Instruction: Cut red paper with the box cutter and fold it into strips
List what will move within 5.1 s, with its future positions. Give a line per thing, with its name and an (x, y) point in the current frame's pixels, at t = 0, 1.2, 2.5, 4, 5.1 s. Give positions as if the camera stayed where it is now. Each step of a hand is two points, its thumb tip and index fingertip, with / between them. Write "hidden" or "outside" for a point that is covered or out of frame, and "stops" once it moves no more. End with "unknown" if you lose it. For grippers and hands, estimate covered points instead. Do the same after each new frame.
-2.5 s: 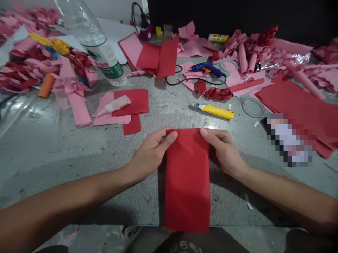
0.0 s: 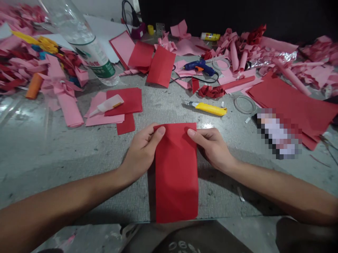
folded red paper sheet: (176, 171) (172, 158) (162, 138) (169, 109) (168, 100)
left hand: (168, 128)/(165, 140) (151, 117)/(156, 126) (132, 104)/(137, 116) (167, 124)/(171, 119) (167, 123)/(170, 118)
right hand: (187, 130)/(188, 147) (180, 141)/(185, 157) (179, 145)/(188, 157) (181, 136)/(186, 146) (182, 134)/(190, 148)

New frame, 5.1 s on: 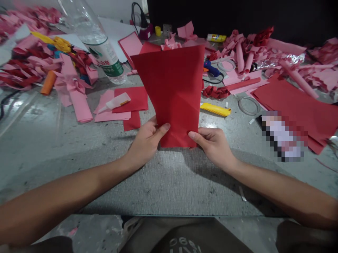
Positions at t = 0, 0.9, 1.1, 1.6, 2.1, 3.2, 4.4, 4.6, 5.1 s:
folded red paper sheet: (174, 98) (171, 94) (170, 93) (180, 99) (203, 92) (207, 97) (195, 109) (195, 109) (211, 107)
left hand: (173, 121)/(175, 116) (166, 119)/(169, 115) (166, 118)/(168, 115) (169, 124)/(171, 122) (173, 125)/(170, 127) (185, 148)/(180, 157) (182, 148)/(177, 155) (182, 148)/(176, 155) (185, 148)/(180, 153)
right hand: (187, 132)/(193, 146) (183, 139)/(183, 151) (183, 140)/(184, 153) (184, 141)/(182, 154) (196, 128)/(193, 148) (205, 117)/(196, 138) (231, 95)/(222, 103) (232, 95)/(225, 103) (188, 140)/(187, 155)

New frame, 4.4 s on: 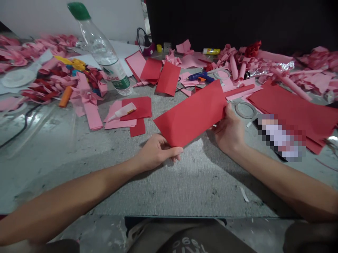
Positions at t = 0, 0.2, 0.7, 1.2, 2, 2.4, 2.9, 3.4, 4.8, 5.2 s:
folded red paper sheet: (194, 115) (194, 115) (208, 113) (196, 113) (215, 101) (198, 105) (193, 112) (203, 118) (181, 143) (182, 139)
left hand: (184, 151)/(179, 158) (184, 150)/(179, 158) (186, 150)/(182, 155) (185, 150)/(180, 158) (186, 151)/(182, 157) (185, 150)/(179, 158) (183, 150)/(179, 158) (178, 140)/(178, 149) (184, 143)/(174, 147) (175, 137)/(173, 140)
right hand: (226, 101)/(219, 109) (227, 101)/(221, 109) (189, 142)/(189, 156) (222, 104)/(219, 115) (185, 148)/(181, 158) (207, 117)/(208, 127) (213, 112)/(213, 117) (204, 119)/(202, 120) (189, 146)/(175, 139) (194, 138)/(188, 131)

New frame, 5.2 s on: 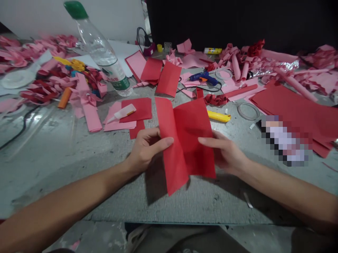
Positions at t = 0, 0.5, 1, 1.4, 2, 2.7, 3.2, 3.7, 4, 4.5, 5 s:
folded red paper sheet: (184, 142) (188, 117) (193, 132) (190, 140) (197, 152) (196, 151) (196, 150) (191, 136) (190, 141) (190, 141) (182, 139)
left hand: (176, 140)/(174, 143) (166, 119)/(162, 122) unknown
right hand: (196, 141)/(190, 134) (204, 121)/(204, 119) (210, 120)/(210, 118) (214, 118)/(212, 120) (193, 145)/(191, 146) (191, 146)/(192, 144) (191, 144)/(193, 144) (193, 135)/(192, 137) (192, 141)/(190, 142) (190, 142)/(191, 145) (190, 138)/(186, 143)

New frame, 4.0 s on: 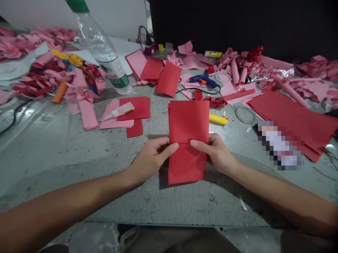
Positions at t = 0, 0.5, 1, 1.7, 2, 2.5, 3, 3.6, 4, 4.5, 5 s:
folded red paper sheet: (188, 143) (188, 142) (180, 140) (183, 148) (180, 142) (181, 144) (185, 149) (186, 152) (179, 140) (175, 130) (167, 121)
left hand: (181, 144)/(179, 153) (182, 142)/(182, 149) (175, 138)/(177, 136) (179, 139)/(182, 137) (176, 137)/(177, 142) (176, 138)/(177, 143) (181, 143)/(183, 148) (182, 145)/(177, 155) (173, 136)/(168, 145) (167, 128)/(166, 135) (159, 122)/(162, 124)
right hand: (190, 142)/(188, 143) (188, 144)/(189, 146) (188, 139)/(184, 145) (187, 145)/(183, 148) (190, 140)/(187, 146) (195, 133)/(193, 145) (202, 127)/(199, 139) (212, 116)/(213, 125) (191, 140)/(189, 152) (188, 143)/(188, 154) (184, 148)/(190, 158)

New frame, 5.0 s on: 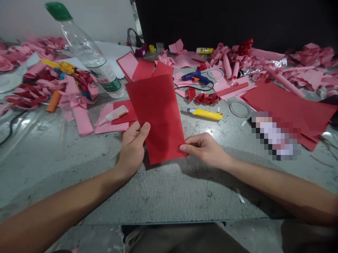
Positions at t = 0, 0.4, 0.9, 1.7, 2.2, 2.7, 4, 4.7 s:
folded red paper sheet: (160, 121) (158, 121) (177, 140) (178, 149) (189, 174) (188, 196) (185, 157) (181, 133)
left hand: (151, 123)/(155, 125) (151, 122)/(155, 123) (168, 136)/(168, 143) (174, 143)/(164, 155) (160, 130)/(166, 136) (179, 157)/(180, 163) (162, 129)/(161, 136) (167, 137)/(168, 144)
right hand: (178, 147)/(185, 156) (179, 150)/(181, 157) (187, 135)/(183, 145) (199, 116)/(204, 128) (186, 135)/(191, 144) (175, 164)/(193, 170) (189, 138)/(189, 138) (191, 122)/(188, 123)

